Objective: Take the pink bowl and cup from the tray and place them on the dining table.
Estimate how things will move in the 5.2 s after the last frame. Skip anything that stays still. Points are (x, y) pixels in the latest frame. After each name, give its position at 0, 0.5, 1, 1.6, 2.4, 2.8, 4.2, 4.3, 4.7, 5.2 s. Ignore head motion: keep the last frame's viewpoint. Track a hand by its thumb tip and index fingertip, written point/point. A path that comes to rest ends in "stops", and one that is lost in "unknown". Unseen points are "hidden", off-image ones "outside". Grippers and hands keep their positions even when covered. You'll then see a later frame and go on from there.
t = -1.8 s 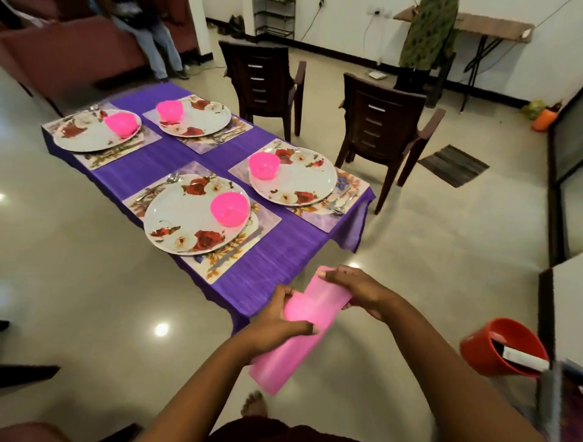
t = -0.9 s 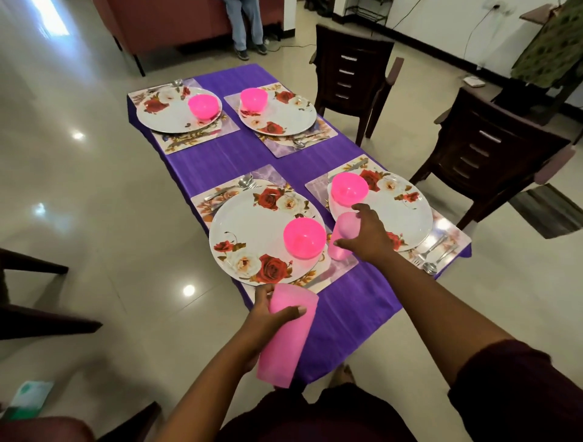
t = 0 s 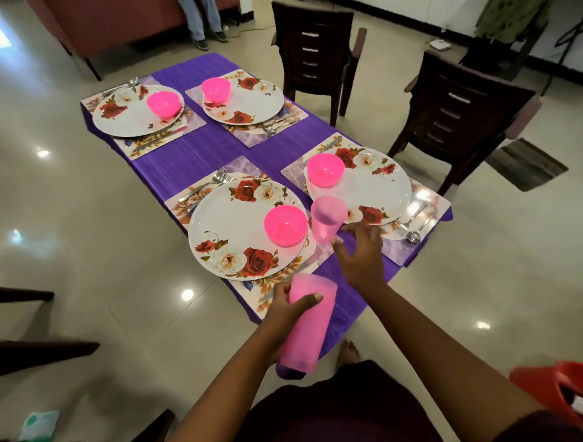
translucent pink cup: hidden hidden hidden hidden (408, 117) (367, 125) (294, 162) stops
translucent pink cup: (308, 323) (395, 326) (511, 273) (500, 180) (445, 113) (409, 114) (381, 108) (381, 107) (377, 111) (375, 104)
left hand: (321, 296)/(299, 284) (422, 298)/(394, 288) (538, 253)/(503, 239) (521, 159)/(486, 162) (443, 93)/(416, 107) (396, 95)/(374, 118) (373, 100)/(362, 134) (372, 99)/(361, 134) (370, 105)/(357, 133) (371, 89)/(356, 137)
right hand: (332, 241)/(343, 232) (397, 272)/(405, 287) (517, 229)/(519, 237) (505, 146)/(498, 158) (416, 98)/(405, 101) (378, 102)/(362, 112) (312, 140)/(290, 147) (312, 140)/(291, 148) (312, 140)/(287, 149) (292, 124)/(278, 128)

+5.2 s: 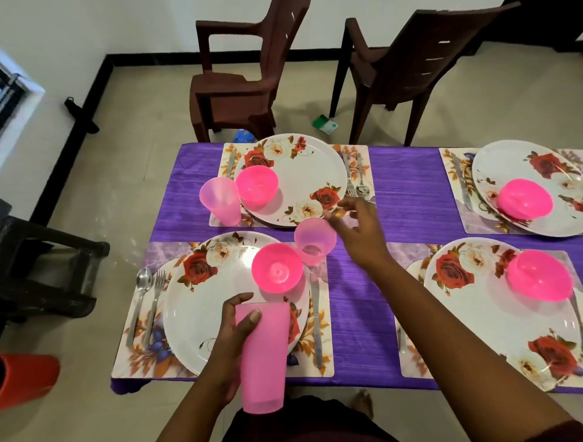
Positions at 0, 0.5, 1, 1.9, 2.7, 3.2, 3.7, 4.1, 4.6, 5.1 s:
translucent pink cup: hidden hidden (542, 372) outside (538, 245) outside stops
translucent pink cup: (263, 357) (374, 372) outside outside outside outside outside outside outside outside
left hand: (264, 324)/(259, 298) (423, 361)/(395, 302) outside outside outside/(582, 298) outside outside outside outside outside
right hand: (326, 216)/(338, 207) (406, 316)/(405, 320) outside outside outside outside outside outside outside outside

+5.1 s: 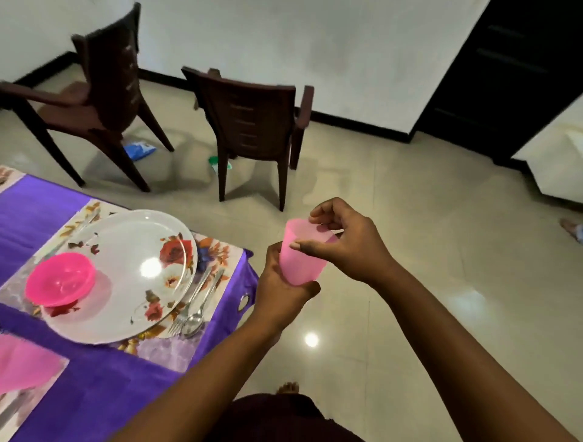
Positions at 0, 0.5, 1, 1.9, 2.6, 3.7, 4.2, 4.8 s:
translucent pink cup: (304, 252) (256, 160) (186, 138) outside outside outside stops
left hand: (319, 280)/(292, 239) (277, 170)/(249, 155) (204, 130)/(167, 135) (28, 175)/outside (20, 182)/(27, 236) (51, 197)/(34, 219) (55, 176)/(39, 196) (24, 136)/outside
right hand: (294, 239)/(312, 211) (247, 140)/(252, 134) (172, 117)/(167, 114) outside outside outside outside (9, 116)/outside

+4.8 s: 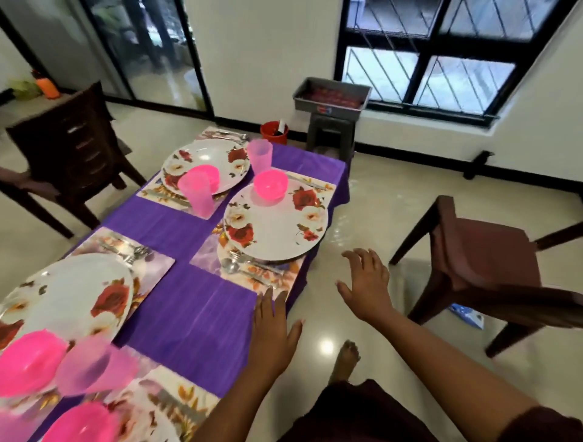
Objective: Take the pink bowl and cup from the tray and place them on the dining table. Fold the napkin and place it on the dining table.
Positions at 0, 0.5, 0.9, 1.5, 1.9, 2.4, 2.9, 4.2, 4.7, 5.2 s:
purple and orange checkered napkin: (332, 97) (332, 97) (332, 97) (332, 97) (332, 97) (332, 97) (332, 97) (341, 55) (350, 15) outside
left hand: (301, 311)/(283, 284) (357, 232)/(348, 210) (379, 184)/(373, 167) (367, 132)/(361, 124) (343, 125)/(339, 120) (358, 89)/(354, 88) (344, 88)/(342, 87) (331, 36)/(328, 41) outside outside
right hand: (338, 278)/(346, 251) (380, 222)/(381, 199) (410, 186)/(412, 167) (379, 123)/(378, 109) (359, 112)/(354, 105) (365, 88)/(362, 89) (351, 91)/(353, 94) (343, 5)/(343, 3) outside outside

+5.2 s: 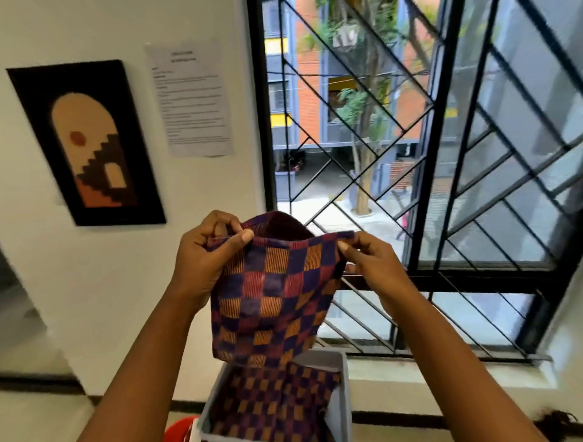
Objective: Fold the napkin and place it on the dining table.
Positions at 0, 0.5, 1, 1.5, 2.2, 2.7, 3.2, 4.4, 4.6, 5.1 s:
purple and orange checkered napkin: (271, 290) (345, 333) (444, 385) (448, 397) (492, 405) outside outside (429, 329) (435, 346) (466, 356)
left hand: (252, 234)/(241, 239) (309, 287)/(337, 259) (418, 333)/(436, 319) (449, 323)/(447, 321) (433, 296)/(434, 284) (445, 298)/(452, 293) (469, 374)/(528, 369) (400, 284)/(422, 267) (387, 302)/(402, 283) (393, 286)/(395, 288)
right hand: (344, 244)/(340, 250) (469, 246)/(464, 258) outside/(537, 433) (421, 425)/(467, 429) outside outside outside (539, 437)/(555, 425) (552, 434)/(574, 407) outside

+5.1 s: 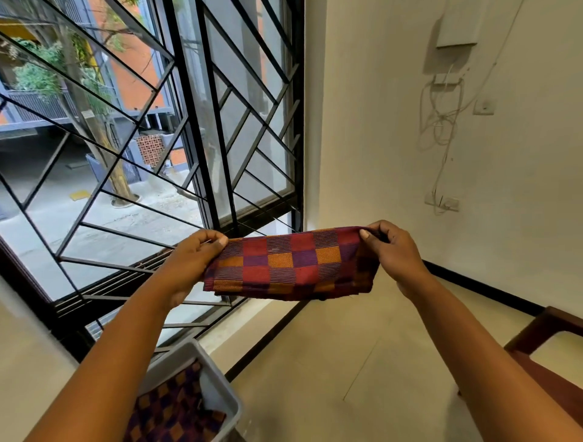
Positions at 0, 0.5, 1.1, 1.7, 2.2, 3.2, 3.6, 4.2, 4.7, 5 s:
purple and orange checkered napkin: (291, 264) (266, 289) (304, 320) (288, 316) (264, 308) (274, 300) (296, 319) (298, 325) (337, 313) (383, 271)
left hand: (227, 242)/(228, 243) (264, 251)/(261, 237) (257, 283)/(246, 257) (240, 277)/(267, 271) (233, 262)/(249, 250) (254, 232)/(252, 188) (265, 287)/(256, 275) (271, 308)/(262, 284) (307, 275)/(308, 271) (353, 243)/(353, 241)
right hand: (362, 231)/(359, 237) (270, 290)/(282, 259) (302, 232)/(298, 236) (312, 254)/(314, 252) (288, 293)/(285, 285) (273, 286)/(267, 281) (287, 274)/(287, 269) (309, 305)/(299, 290) (352, 275)/(346, 275) (403, 252)/(387, 252)

